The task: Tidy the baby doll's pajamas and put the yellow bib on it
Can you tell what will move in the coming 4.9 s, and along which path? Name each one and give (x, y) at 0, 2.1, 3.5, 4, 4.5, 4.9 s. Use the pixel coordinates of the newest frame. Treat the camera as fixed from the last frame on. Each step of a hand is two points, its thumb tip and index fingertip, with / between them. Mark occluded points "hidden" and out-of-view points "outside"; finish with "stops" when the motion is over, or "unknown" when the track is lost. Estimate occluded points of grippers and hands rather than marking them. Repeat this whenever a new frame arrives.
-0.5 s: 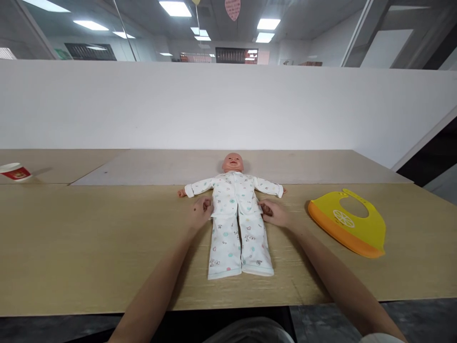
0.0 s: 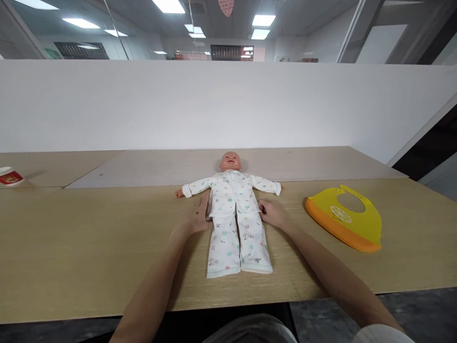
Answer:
left hand: (213, 217)/(209, 191) (219, 242)/(223, 234) (236, 248)/(240, 243) (242, 251)/(248, 250) (238, 249)/(243, 250) (240, 255)/(247, 253)
right hand: (260, 212)/(261, 212) (269, 262)/(263, 251) (264, 254)/(268, 253) (262, 249)/(269, 256) (265, 253)/(270, 254) (266, 258)/(264, 260)

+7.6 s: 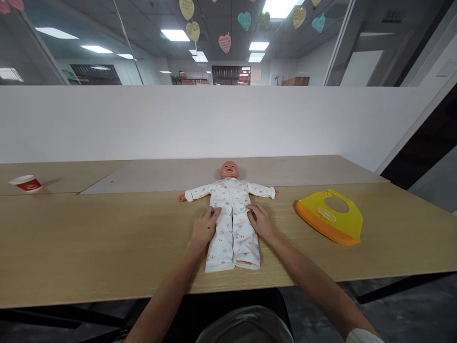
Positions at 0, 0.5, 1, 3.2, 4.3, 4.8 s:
left hand: (212, 218)/(218, 211) (220, 220)/(224, 217) (205, 208)/(206, 209) (207, 213)/(209, 214) unknown
right hand: (252, 212)/(247, 210) (244, 219)/(241, 218) (266, 198)/(263, 198) (256, 206)/(253, 207) (223, 245)/(216, 249) (213, 280)/(208, 267)

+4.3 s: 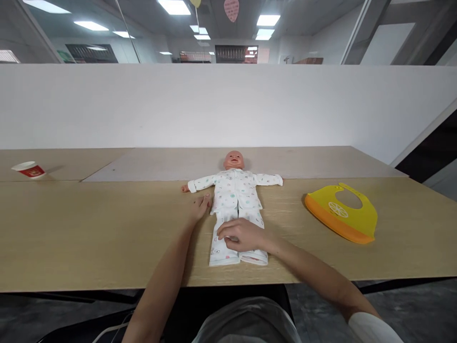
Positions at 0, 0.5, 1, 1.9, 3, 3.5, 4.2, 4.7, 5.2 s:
right hand: (227, 239)/(219, 242) (216, 273)/(211, 260) (203, 271)/(206, 268) (202, 317)/(208, 314) (248, 283)/(250, 282) (271, 198)/(268, 201) (272, 196)/(268, 195) stops

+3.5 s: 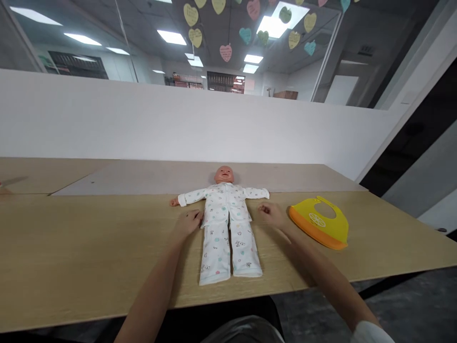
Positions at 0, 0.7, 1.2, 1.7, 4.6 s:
yellow bib with orange pocket: (319, 222) (319, 222) (319, 222) (319, 222) (318, 208)
right hand: (262, 210)/(259, 213) (262, 208)/(258, 208) (262, 209)/(258, 209) (262, 209)/(258, 209) (334, 188)/(331, 189)

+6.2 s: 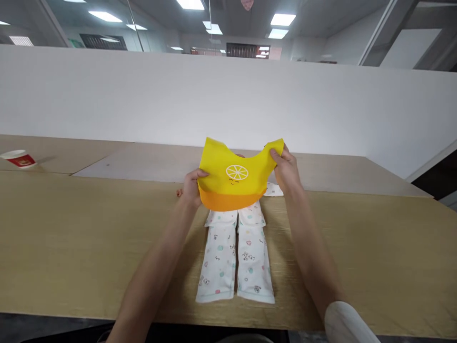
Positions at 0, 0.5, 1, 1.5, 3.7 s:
yellow bib with orange pocket: (236, 176) (236, 180) (237, 180) (239, 181) (236, 190)
left hand: (207, 176)/(216, 168) (211, 177)/(218, 169) (209, 182)/(220, 172) (211, 190)/(221, 163) (220, 166)/(222, 166)
right hand: (270, 150)/(265, 152) (267, 153)/(272, 164) (275, 153)/(281, 167) (276, 152)/(267, 151) (247, 168)/(245, 168)

